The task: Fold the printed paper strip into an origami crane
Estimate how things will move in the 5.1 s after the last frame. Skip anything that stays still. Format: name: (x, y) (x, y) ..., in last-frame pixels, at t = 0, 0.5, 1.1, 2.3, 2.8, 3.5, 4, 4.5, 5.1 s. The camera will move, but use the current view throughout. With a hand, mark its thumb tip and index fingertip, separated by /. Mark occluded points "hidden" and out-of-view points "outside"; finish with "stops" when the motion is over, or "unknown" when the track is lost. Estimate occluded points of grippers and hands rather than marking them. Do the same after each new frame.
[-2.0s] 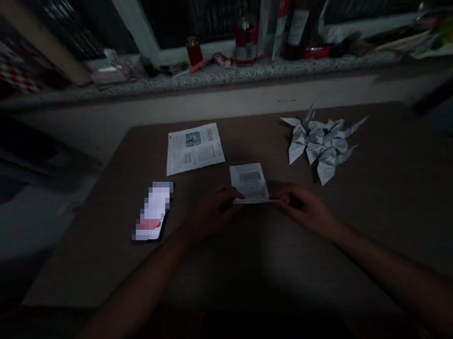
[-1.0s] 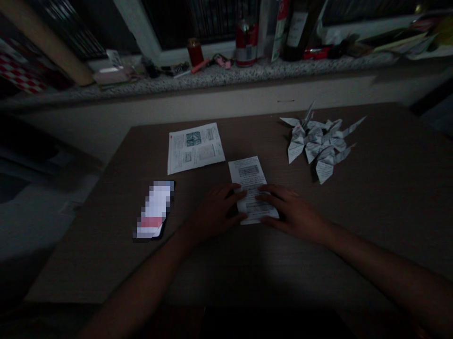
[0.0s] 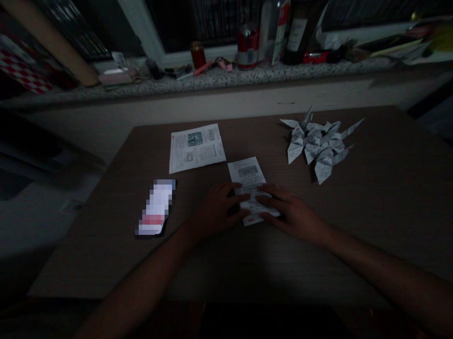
left hand: (247, 213)/(250, 198) (250, 217)/(240, 175) (242, 217)/(243, 187) (238, 224)/(251, 210) (239, 230)/(247, 211) (235, 221)/(244, 209) (233, 196)/(232, 184) (235, 202)/(238, 188) (262, 194)/(252, 175)
right hand: (263, 215)/(255, 202) (265, 210)/(256, 193) (276, 204)/(267, 180) (290, 221)/(278, 206) (293, 215)/(284, 211) (290, 200)/(285, 196) (283, 186)/(285, 186) (280, 190)/(279, 179) (280, 189)/(277, 178)

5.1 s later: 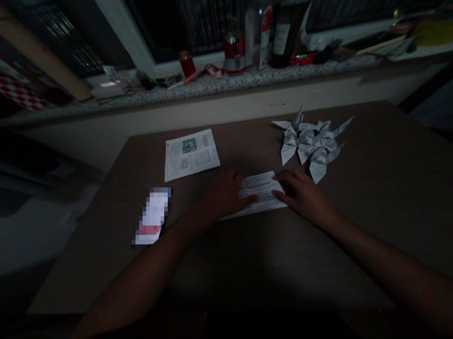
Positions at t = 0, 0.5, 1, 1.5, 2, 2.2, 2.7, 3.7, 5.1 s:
printed paper sheet: (256, 194) (253, 203) (253, 205) (254, 220) (250, 229) (250, 234) (256, 238) stops
left hand: (258, 198)/(247, 179) (255, 199)/(248, 188) (250, 193)/(245, 194) (246, 193)/(244, 195) (237, 187)/(236, 190) (237, 188)/(236, 192) (240, 191)/(238, 197) (238, 187)/(235, 193) (237, 187)/(233, 195)
right hand: (275, 191)/(273, 180) (275, 189)/(273, 178) (278, 179)/(275, 174) (259, 183)/(264, 180) (252, 190)/(255, 187) (250, 188)/(252, 188) (248, 189)/(249, 192) (251, 182)/(252, 182) (267, 180)/(263, 187)

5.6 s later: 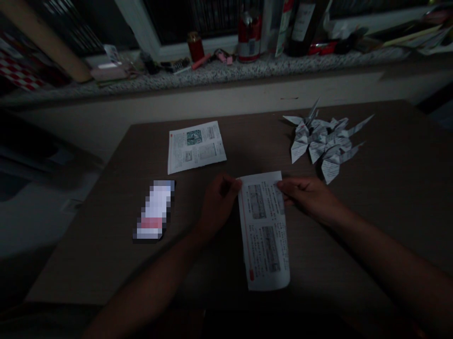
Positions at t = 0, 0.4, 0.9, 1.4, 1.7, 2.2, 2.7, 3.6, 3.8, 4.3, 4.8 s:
printed paper sheet: (263, 228) (265, 230) (263, 226) (265, 219) (265, 212) (265, 210) (263, 208) (262, 214) (259, 213) stops
left hand: (241, 181)/(236, 189) (241, 180)/(238, 189) (241, 179)/(237, 187) (238, 177)/(235, 186) (238, 177)/(235, 185) (238, 176)/(235, 182) (237, 178)/(236, 184) (250, 195)/(255, 186) (246, 194)/(254, 186) (247, 196)/(257, 186) (248, 195)/(259, 182)
right hand: (276, 184)/(269, 191) (275, 185)/(278, 198) (274, 182)/(271, 193) (271, 190)/(263, 191) (265, 204)/(260, 195) (264, 201)/(262, 194) (263, 198)/(265, 173) (267, 194)/(258, 188) (269, 186)/(258, 183) (267, 177)/(264, 177) (266, 174)/(265, 176)

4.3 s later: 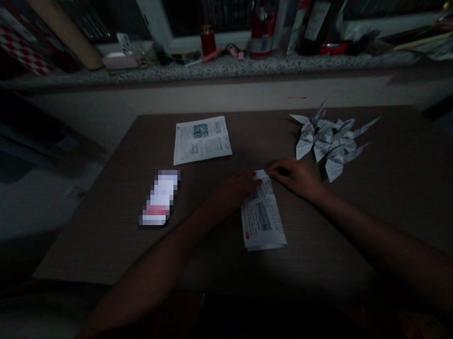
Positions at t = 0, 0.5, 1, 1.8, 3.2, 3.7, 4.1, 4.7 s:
printed paper sheet: (260, 207) (260, 206) (261, 206) (262, 208) (260, 207) (262, 208) (266, 206) (272, 210)
left hand: (250, 190)/(260, 182) (251, 189)/(262, 177) (251, 188)/(262, 177) (249, 189)/(262, 176) (244, 184)/(243, 166) (242, 184)/(242, 173) (246, 176)/(244, 170) (252, 177)/(248, 170)
right hand: (270, 173)/(267, 173) (270, 170)/(269, 172) (273, 184)/(273, 184) (285, 231)/(287, 229) (270, 194)/(263, 179) (270, 195)/(264, 178) (275, 182)/(276, 162) (277, 177)/(277, 180)

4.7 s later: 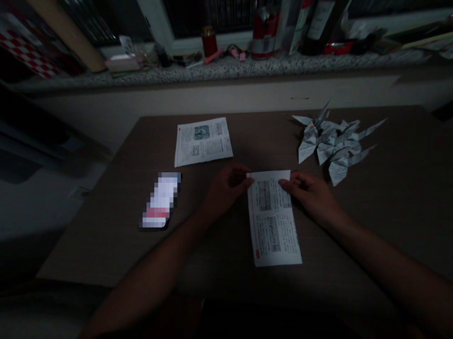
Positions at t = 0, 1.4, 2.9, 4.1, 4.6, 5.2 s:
printed paper sheet: (273, 215) (271, 197) (262, 182) (262, 189) (258, 192) (257, 193)
left hand: (252, 180)/(248, 173) (255, 185)/(255, 187) (244, 177)/(244, 180) (251, 188)/(252, 171) (248, 191)/(258, 177) (269, 209)/(263, 178)
right hand: (278, 180)/(279, 183) (285, 178)/(279, 189) (277, 191)/(283, 187) (269, 250)/(248, 222) (278, 201)/(265, 181) (277, 185)/(271, 181)

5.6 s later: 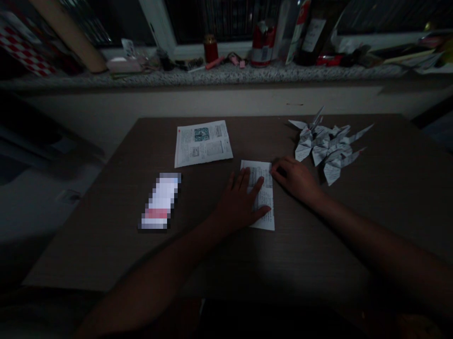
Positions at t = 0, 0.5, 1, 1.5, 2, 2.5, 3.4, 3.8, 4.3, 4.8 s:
printed paper sheet: (257, 194) (256, 193) (254, 192) (254, 191) (254, 191) (254, 191) (260, 193) (261, 193) (260, 191) (257, 185)
left hand: (269, 209)/(263, 180) (268, 208)/(260, 177) (265, 201)/(258, 176) (264, 201)/(258, 176) (264, 201)/(258, 176) (262, 197)/(258, 176) (256, 205)/(261, 190) (256, 206)/(262, 190) (258, 205)/(260, 189) (260, 202)/(258, 185)
right hand: (272, 171)/(272, 173) (274, 160)/(273, 161) (270, 177)/(272, 177) (273, 208)/(274, 209) (275, 225)/(275, 226) (274, 201)/(273, 200) (279, 219)/(267, 199) (285, 201)/(276, 188) (289, 195)/(286, 196) (275, 226)/(262, 217)

